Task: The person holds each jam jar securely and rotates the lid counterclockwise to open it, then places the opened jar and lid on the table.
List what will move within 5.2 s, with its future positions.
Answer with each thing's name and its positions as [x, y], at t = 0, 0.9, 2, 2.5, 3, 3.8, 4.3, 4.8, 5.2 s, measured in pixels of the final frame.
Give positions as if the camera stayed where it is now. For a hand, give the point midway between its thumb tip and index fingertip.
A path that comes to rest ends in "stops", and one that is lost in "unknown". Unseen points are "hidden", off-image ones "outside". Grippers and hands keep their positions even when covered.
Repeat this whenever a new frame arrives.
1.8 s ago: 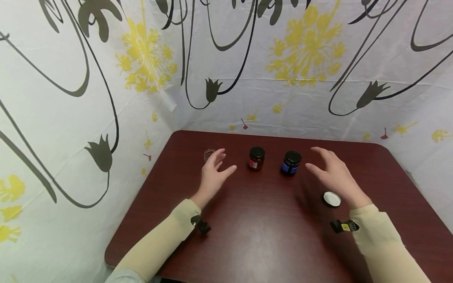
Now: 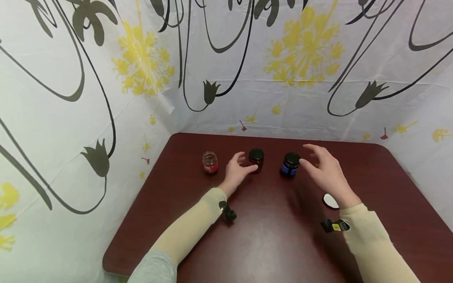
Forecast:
left hand: [255, 158] [261, 158] [262, 160] [260, 160] [260, 157] [258, 160] [257, 161] [261, 163] [263, 166]
right hand: [305, 153] [303, 154] [295, 152] [293, 152] [290, 151] [282, 152] stops

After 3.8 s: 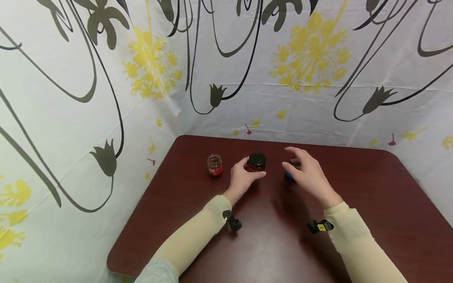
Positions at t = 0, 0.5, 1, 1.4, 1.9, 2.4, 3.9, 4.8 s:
small jam jar with pink-red label: [256, 166] [255, 166] [258, 167] [260, 168] [262, 170] [264, 172] [266, 177] [265, 178]
black jar lid with stained white inside: [258, 159] [258, 159] [263, 160] [265, 162] [268, 164] [271, 168] [273, 172] [274, 174]
left hand: [263, 164] [262, 165] [266, 167] [268, 170] [270, 173] [273, 174] [276, 180] [278, 182]
right hand: [288, 156] [284, 156] [285, 156] [284, 155] [283, 154] [280, 158] [275, 168] [276, 172]

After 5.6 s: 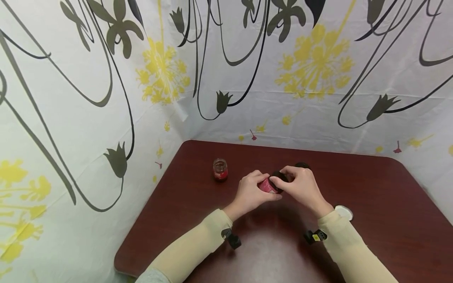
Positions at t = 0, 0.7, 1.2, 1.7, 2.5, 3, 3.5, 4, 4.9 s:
small jam jar with pink-red label: [269, 185] [267, 187] [267, 188] [269, 190] [268, 193] stops
black jar lid with stained white inside: [278, 180] [275, 182] [275, 183] [276, 186] [275, 190] [274, 190] [275, 191] [275, 192] [279, 190]
left hand: [281, 187] [278, 189] [278, 191] [279, 193] [279, 196] stops

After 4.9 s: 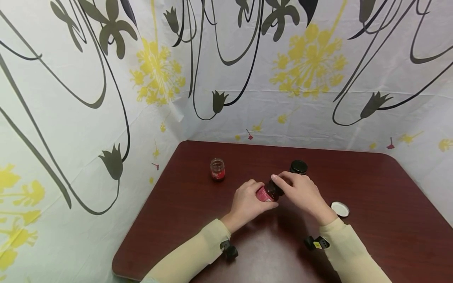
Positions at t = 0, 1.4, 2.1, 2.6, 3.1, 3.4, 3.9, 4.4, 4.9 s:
small jam jar with pink-red label: [267, 193] [266, 195] [264, 197] [259, 197] [253, 197] [251, 196] [244, 195] [238, 193] [231, 191]
black jar lid with stained white inside: [276, 188] [273, 192] [271, 193] [272, 192] [274, 187] [275, 189] [283, 195] [292, 197] [296, 201]
left hand: [276, 197] [276, 199] [273, 200] [268, 199] [261, 197] [258, 196] [251, 196] [245, 194] [238, 192]
right hand: [278, 180] [275, 186] [273, 189] [272, 186] [274, 186] [275, 188] [284, 194] [294, 197] [303, 202]

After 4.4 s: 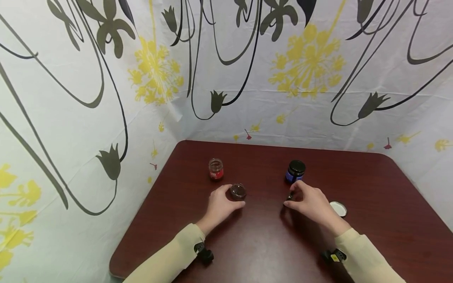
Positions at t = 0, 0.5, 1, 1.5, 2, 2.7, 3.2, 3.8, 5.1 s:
small jam jar with pink-red label: [236, 193] [229, 191] [221, 189] [214, 187] [208, 184] stops
black jar lid with stained white inside: [290, 197] [294, 201] [299, 203] [303, 207] [307, 209] stops
left hand: [243, 194] [236, 192] [229, 190] [222, 187] [217, 184] [216, 183] [216, 183] [213, 175] [230, 164]
right hand: [292, 197] [301, 202] [307, 207] [311, 212] [312, 212] [312, 213] [312, 214] [314, 207] [307, 174]

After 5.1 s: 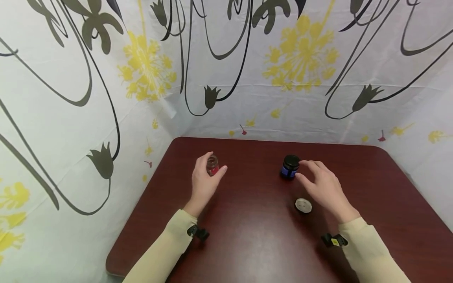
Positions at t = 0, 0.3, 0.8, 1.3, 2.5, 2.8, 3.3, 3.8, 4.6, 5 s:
dark jam jar with blue label and black lid: [290, 167] [290, 167] [290, 167] [290, 167] [290, 167] [290, 166] [290, 166] [287, 167] [275, 165] [268, 166]
left hand: [224, 160] [234, 159] [251, 161] [265, 163] [292, 161] [295, 162] [297, 166] [294, 168] [282, 167] [275, 168]
right hand: [302, 169] [300, 163] [294, 157] [293, 149] [295, 140] [297, 138] [300, 140] [299, 142] [294, 145] [293, 147]

